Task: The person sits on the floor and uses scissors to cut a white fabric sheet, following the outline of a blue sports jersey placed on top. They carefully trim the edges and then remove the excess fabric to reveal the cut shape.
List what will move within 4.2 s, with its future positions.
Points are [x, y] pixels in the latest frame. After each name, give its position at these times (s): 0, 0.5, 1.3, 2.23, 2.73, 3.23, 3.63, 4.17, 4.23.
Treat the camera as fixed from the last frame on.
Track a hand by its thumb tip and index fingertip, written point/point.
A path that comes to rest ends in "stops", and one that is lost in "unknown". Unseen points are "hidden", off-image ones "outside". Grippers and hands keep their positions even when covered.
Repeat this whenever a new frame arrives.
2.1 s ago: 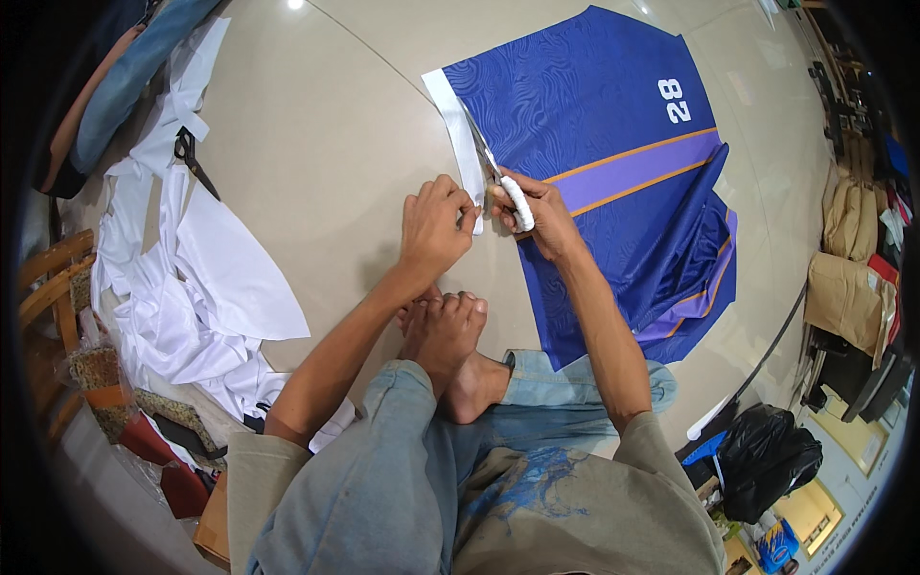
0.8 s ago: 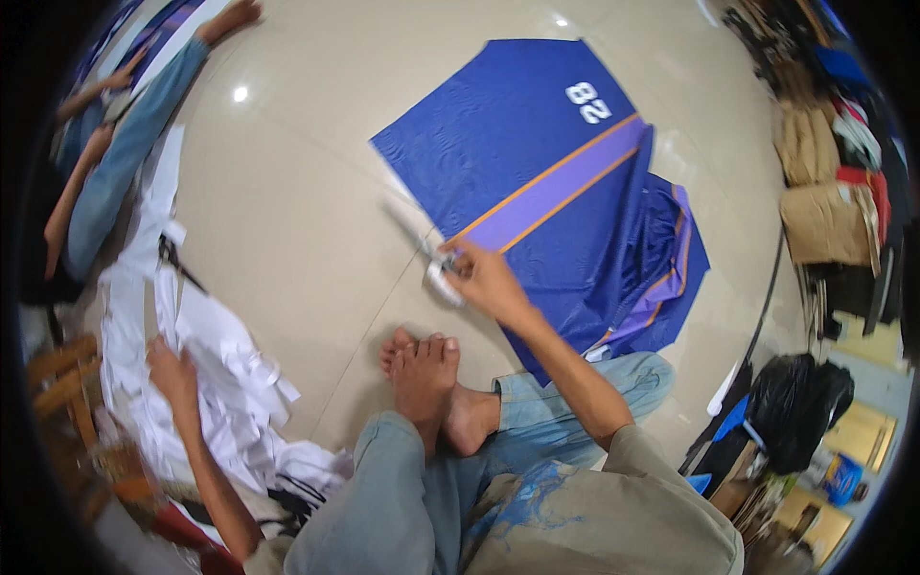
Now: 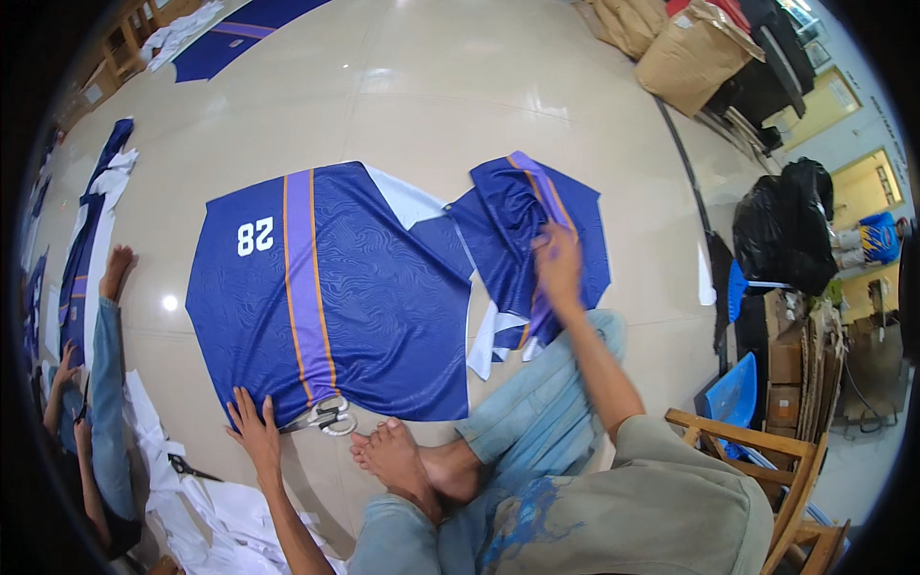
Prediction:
blue jersey panel with number 28: [328, 287] [382, 265] [333, 203] [326, 189] [333, 178] [342, 222] stops
blue jersey panel with pale reverse side: [529, 237] [623, 225] [381, 332] [387, 310] [374, 317] [357, 323] [343, 343] [379, 318] [365, 296]
left hand: [257, 401]/[233, 390] [520, 298]/[492, 253] [234, 413]/[243, 400] [270, 446]/[247, 434] [266, 455]/[247, 445] [277, 462]/[267, 463] [219, 427]/[219, 417] [225, 340]/[231, 335] [214, 328]/[221, 324]
right hand: [541, 242]/[547, 229] [691, 169]/[699, 177] [436, 217]/[429, 208] [471, 191]/[459, 185] [454, 162]/[458, 147] [369, 187]/[385, 177] [462, 182]/[456, 173] [485, 194]/[480, 188] [485, 174]/[478, 164]

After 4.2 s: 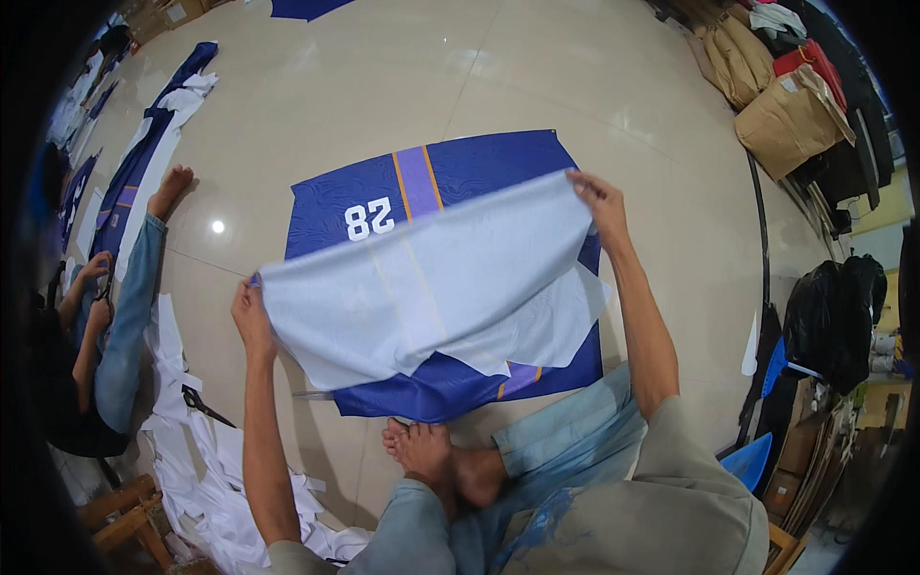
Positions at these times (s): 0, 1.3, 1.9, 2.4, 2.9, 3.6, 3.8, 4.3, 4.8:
blue jersey panel with number 28: [424, 194] [424, 194] [424, 194] [448, 375] [291, 1] [409, 218] [414, 217] [378, 246] hidden
blue jersey panel with pale reverse side: [431, 287] [444, 259] [450, 256] [450, 249] [353, 9] [396, 197] [409, 243] [436, 327] [347, 560]
left hand: [259, 281]/[267, 278] [308, 203]/[300, 214] [305, 197]/[295, 208] [305, 179]/[297, 182] [137, 80]/[130, 71] [320, 307]/[309, 307] [320, 320]/[297, 308] [278, 344]/[280, 321] unknown
right hand: [574, 190]/[568, 178] [603, 173]/[603, 158] [586, 157]/[596, 148] [576, 127]/[578, 123] [726, 73]/[724, 53] [596, 250]/[603, 239] [595, 259]/[605, 251] [623, 265]/[619, 244] [810, 256]/[806, 225]

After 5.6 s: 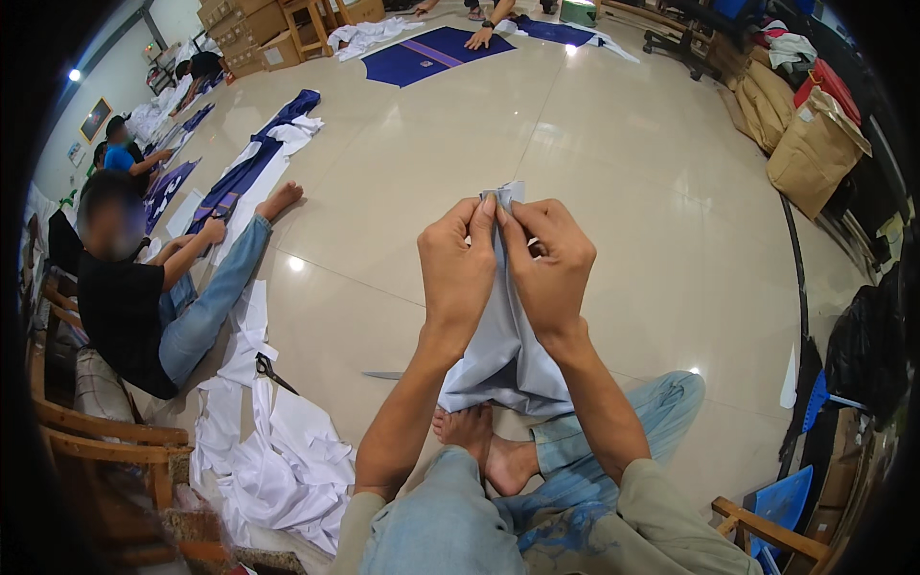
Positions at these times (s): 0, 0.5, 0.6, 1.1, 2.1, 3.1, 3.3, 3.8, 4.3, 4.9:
blue jersey panel with number 28: [503, 338] [509, 332] [506, 328] [490, 231] [539, 203] [531, 255] [529, 254] [521, 263] [517, 314] [458, 206]
blue jersey panel with pale reverse side: [503, 338] [521, 329] [531, 326] [494, 231] [540, 201] [531, 253] [530, 252] [521, 260] [517, 307] [460, 208]
left hand: [495, 197]/[502, 220] [493, 222]/[499, 237] [500, 234]/[504, 246] [328, 77]/[341, 84] [398, 65]/[414, 80] [485, 274]/[490, 282] [484, 276]/[486, 280] [493, 307]/[491, 298] [455, 320]/[450, 303] [410, 327]/[367, 308]
right hand: [507, 220]/[507, 206] [553, 254]/[595, 164] [545, 268]/[555, 163] [637, 133]/[626, 128] [694, 88]/[695, 109] [599, 278]/[597, 276] [604, 275]/[600, 270] [551, 246]/[560, 217] [537, 352]/[555, 312] [478, 235]/[484, 205]

